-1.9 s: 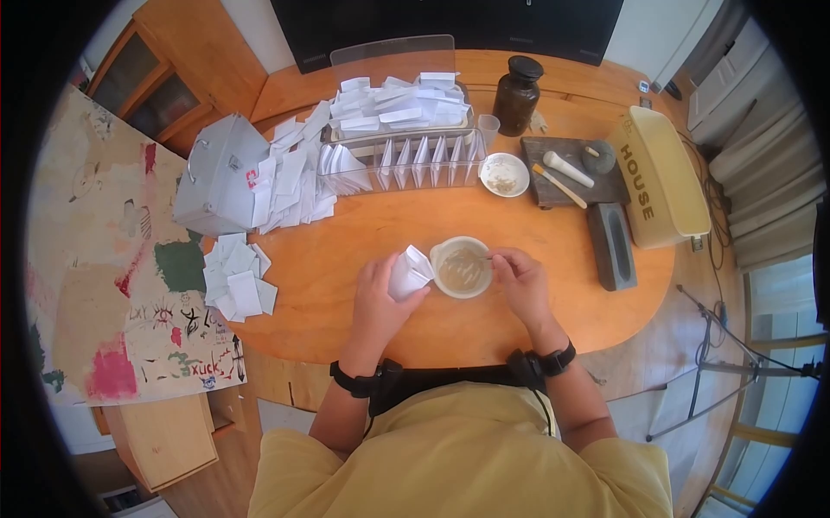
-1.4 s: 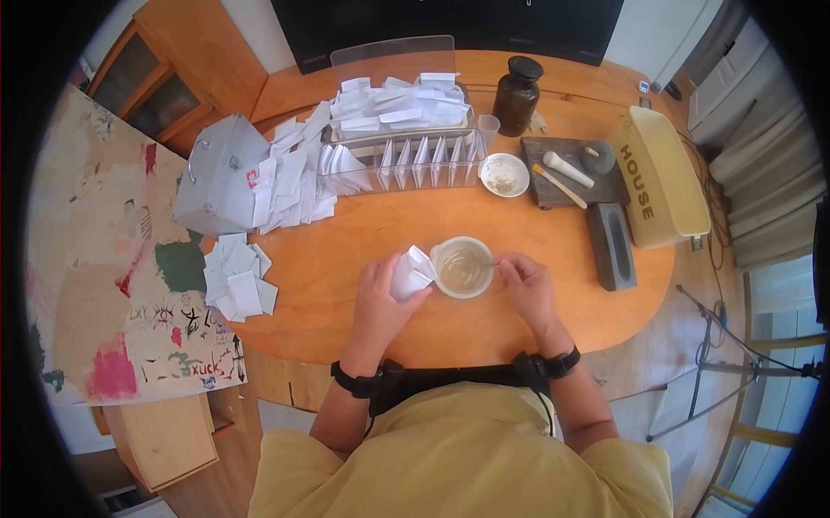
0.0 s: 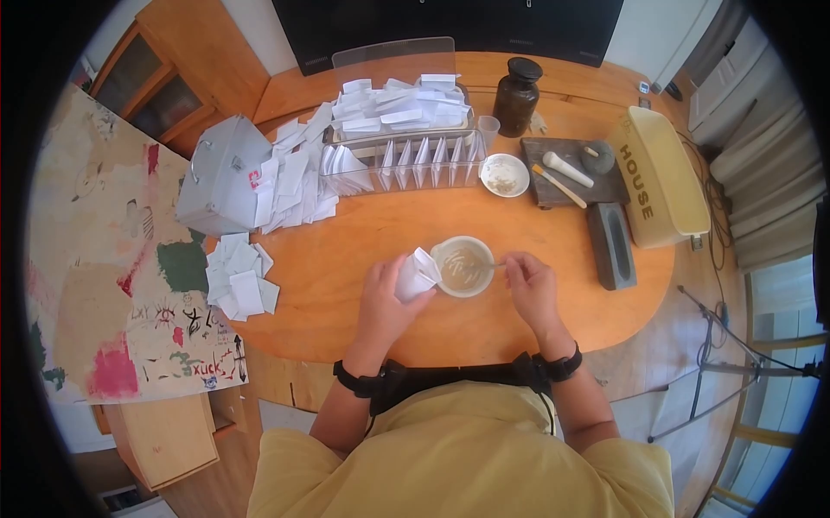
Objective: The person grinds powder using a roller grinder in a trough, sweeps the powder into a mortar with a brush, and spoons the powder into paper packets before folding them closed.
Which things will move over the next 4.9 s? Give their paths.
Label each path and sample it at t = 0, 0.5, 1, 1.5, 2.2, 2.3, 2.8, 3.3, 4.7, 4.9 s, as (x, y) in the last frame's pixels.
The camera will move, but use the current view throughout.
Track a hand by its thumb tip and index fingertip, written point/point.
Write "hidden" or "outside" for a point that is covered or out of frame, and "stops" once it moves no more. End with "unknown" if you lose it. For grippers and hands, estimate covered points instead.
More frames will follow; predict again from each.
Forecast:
white paper packet: (416, 275) (417, 277) (428, 278) (397, 261) (410, 264) (411, 264) (429, 264) (440, 277) (386, 132) (412, 129)
small metal spoon: (485, 267) (481, 269) (442, 275) (480, 266) (489, 268) (489, 268) (489, 268) (489, 268) (513, 269) (521, 269)
left hand: (428, 293)/(406, 256) (428, 294)/(406, 258) (437, 297)/(416, 261) (418, 274)/(384, 250) (427, 282)/(394, 252) (427, 280)/(395, 250) (446, 280)/(425, 257) (411, 251)/(425, 255) (372, 130)/(366, 129) (396, 127)/(390, 125)
right hand: (508, 262)/(502, 262) (507, 261)/(498, 263) (481, 277)/(473, 272) (507, 264)/(501, 261) (508, 266)/(510, 256) (504, 268)/(508, 255) (443, 291)/(446, 279) (457, 279)/(452, 287) (516, 267)/(516, 265) (520, 268)/(519, 266)

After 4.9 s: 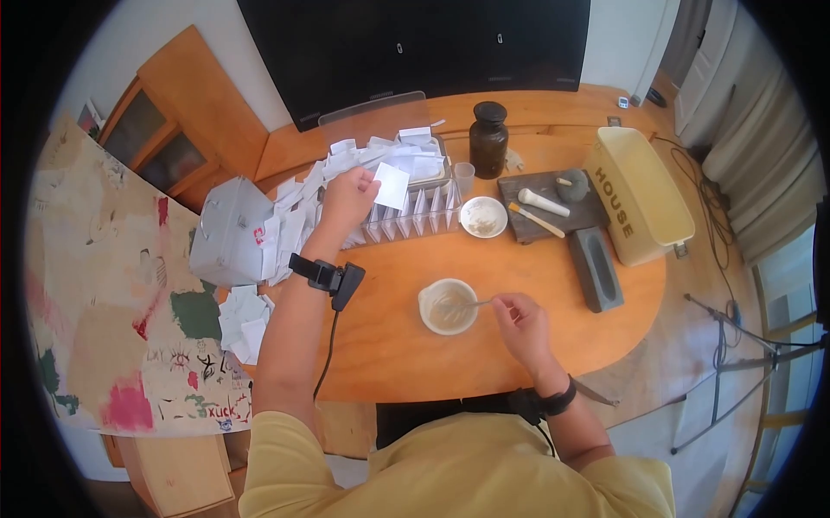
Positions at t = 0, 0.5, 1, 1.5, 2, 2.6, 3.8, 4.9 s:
white paper packet: (390, 185) (409, 187) (410, 182) (416, 190) (414, 190) (417, 201) hidden hidden
small metal spoon: (475, 304) (481, 303) (484, 303) (487, 303) (486, 303) (485, 303) (466, 306) (461, 313)
left hand: (376, 185)/(371, 183) (399, 186)/(393, 185) (408, 193)/(404, 192) (408, 192)/(404, 187) (406, 191)/(402, 186) (409, 194)/(403, 192) (383, 201)/(378, 207) (299, 242)/(269, 233)

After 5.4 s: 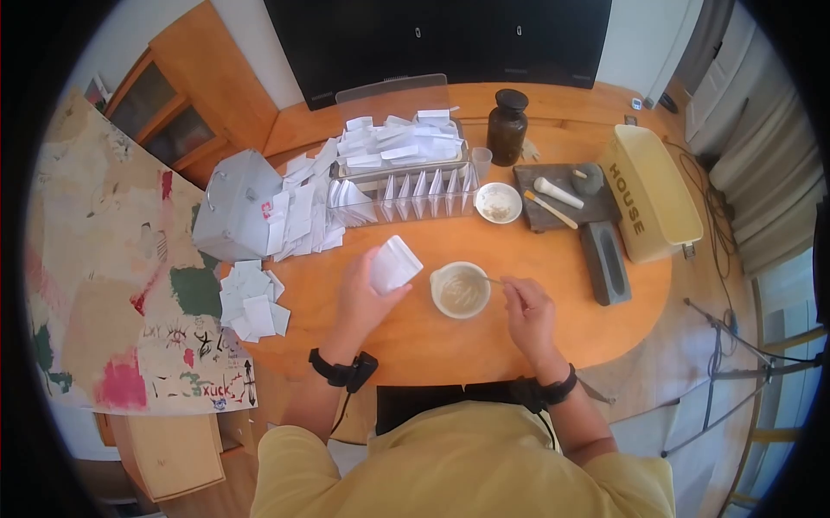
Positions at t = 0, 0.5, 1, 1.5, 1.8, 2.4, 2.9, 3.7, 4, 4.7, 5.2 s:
white paper packet: (394, 264) (409, 286) (410, 285) (408, 286) (406, 286) (398, 286) (388, 287) (391, 287) (392, 288) (402, 290) (428, 262)
small metal spoon: (488, 278) (479, 281) (483, 287) (476, 284) (478, 281) (451, 283) (451, 283) (451, 283) (451, 283) (463, 283) (481, 291)
left hand: (404, 287)/(377, 250) (421, 305)/(396, 270) (426, 306)/(399, 272) (424, 307)/(397, 274) (421, 306)/(395, 273) (413, 303)/(387, 272) (402, 306)/(374, 274) (404, 306)/(378, 275) (407, 307)/(380, 274) (416, 310)/(390, 277) (441, 282)/(424, 253)
right hand: (509, 288)/(505, 282) (493, 289)/(489, 284) (501, 300)/(495, 292) (497, 299)/(491, 290) (500, 292)/(495, 286) (468, 311)/(492, 266) (455, 317)/(459, 265) (455, 315)/(459, 265) (460, 294)/(478, 249) (479, 285)/(475, 279) (505, 294)/(496, 291)

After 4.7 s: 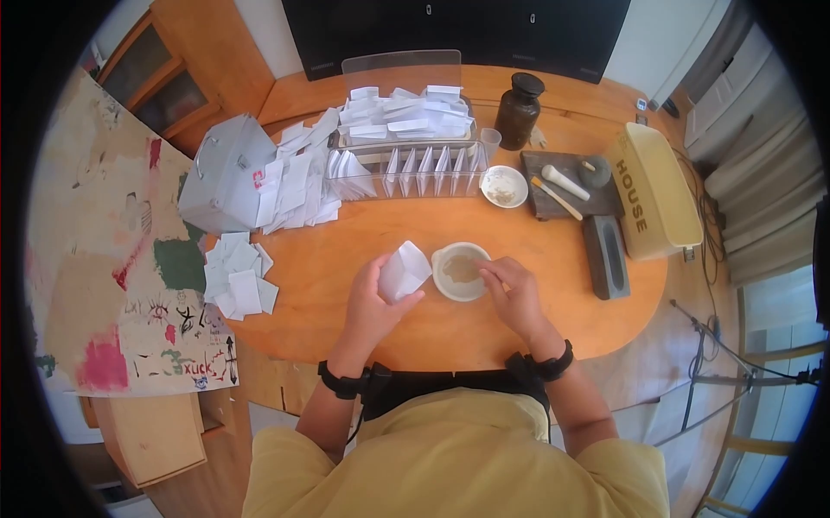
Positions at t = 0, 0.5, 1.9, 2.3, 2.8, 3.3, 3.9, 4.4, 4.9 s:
white paper packet: (403, 271) (431, 242) (412, 299) (415, 299) stops
small metal spoon: (475, 267) (490, 276) (484, 288) (479, 292) (476, 291) (449, 304) (488, 283) (476, 294) (458, 303)
left hand: (417, 293)/(391, 256) (445, 264)/(427, 233) (412, 320)/(396, 285) (415, 319)/(401, 285) unknown
right hand: (486, 270)/(481, 264) (510, 281)/(500, 277) (499, 295)/(499, 293) (494, 293)/(491, 298) (497, 293)/(492, 297) (470, 312)/(467, 304) (507, 295)/(507, 292) (494, 296)/(487, 299) (479, 308)/(476, 308)

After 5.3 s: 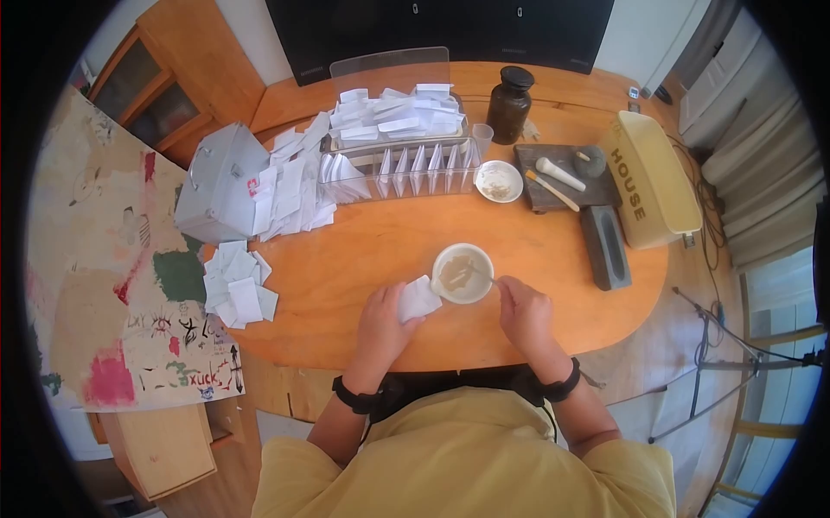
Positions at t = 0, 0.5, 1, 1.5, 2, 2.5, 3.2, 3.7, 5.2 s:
white paper packet: (418, 299) (418, 299) (418, 299) (409, 296) (382, 271) (409, 269) (447, 299) (439, 294) (416, 146)
small metal spoon: (482, 275) (477, 288) (461, 295) (471, 278) (480, 281) hidden hidden hidden (487, 284)
right hand: (503, 286)/(502, 284) (493, 289)/(488, 293) (482, 298)/(478, 300) (499, 295)/(497, 287) (502, 289)/(501, 285) (444, 296)/(455, 279) (456, 287)/(448, 291) (463, 287)/(457, 286) (498, 298)/(495, 296)

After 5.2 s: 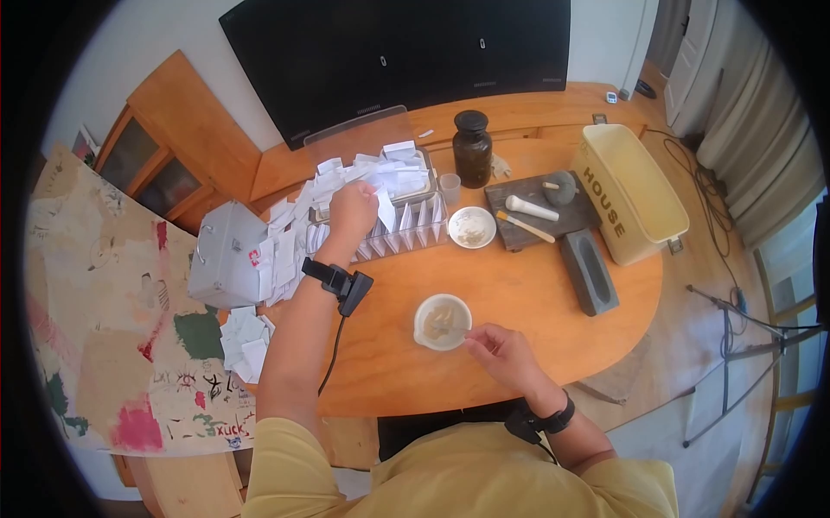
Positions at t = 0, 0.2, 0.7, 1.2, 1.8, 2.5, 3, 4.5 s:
white paper packet: (384, 210) (385, 209) (384, 209) (384, 212) (387, 217) (389, 218) (391, 228) hidden
left hand: (373, 197)/(370, 192) (375, 196)/(373, 196) (373, 197)/(372, 195) (372, 202)/(371, 197) (384, 217)/(378, 219) (383, 216)/(381, 219) (389, 219)/(383, 218) (387, 226)/(379, 220)

